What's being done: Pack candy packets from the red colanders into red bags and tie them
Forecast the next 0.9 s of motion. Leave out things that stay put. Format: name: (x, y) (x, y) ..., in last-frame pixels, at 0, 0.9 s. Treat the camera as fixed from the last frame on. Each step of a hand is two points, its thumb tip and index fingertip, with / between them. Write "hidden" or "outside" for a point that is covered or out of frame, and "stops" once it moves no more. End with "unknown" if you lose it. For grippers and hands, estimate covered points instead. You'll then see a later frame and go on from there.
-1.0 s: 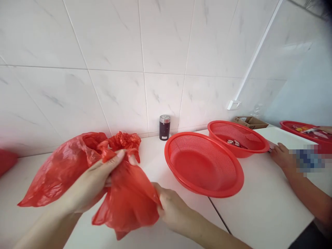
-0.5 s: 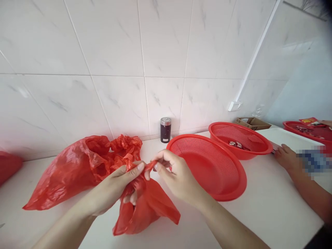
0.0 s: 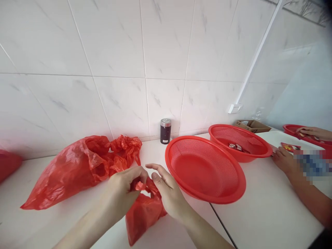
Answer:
red plastic bag: (144, 211) (152, 219)
left hand: (138, 193)/(144, 195) (131, 188)/(134, 196)
right hand: (154, 172)/(145, 168) (175, 213)/(182, 218)

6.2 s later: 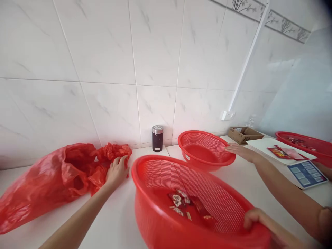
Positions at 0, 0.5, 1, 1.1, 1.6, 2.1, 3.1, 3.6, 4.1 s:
red plastic bag: hidden (129, 156) (136, 196) (136, 198) (159, 200) (170, 213) outside outside (162, 242)
red plastic bag: hidden (121, 165) (119, 174) (115, 177) (118, 184) (125, 178) stops
red plastic colander: (195, 204) (189, 175) stops
bunch of candy packets: (181, 203) (189, 173) stops
red candy packet: (206, 216) (205, 185) stops

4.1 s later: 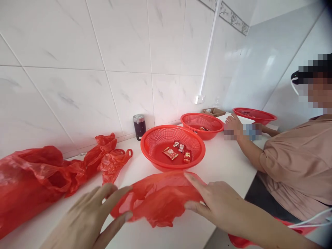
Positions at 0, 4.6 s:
red plastic bag: (158, 197) (171, 206)
bunch of candy packets: (174, 150) (160, 184)
left hand: (125, 212)/(128, 190) (142, 205)/(143, 185)
right hand: (188, 201)/(188, 174) (167, 192)/(155, 193)

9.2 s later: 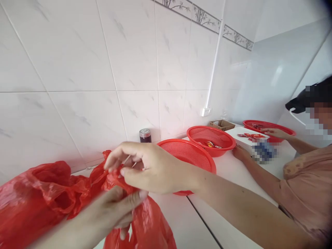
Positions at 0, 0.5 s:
red plastic bag: (140, 221) (132, 221)
left hand: (147, 199)/(131, 214) (129, 173)/(141, 181)
right hand: (132, 172)/(109, 174) (153, 193)/(148, 198)

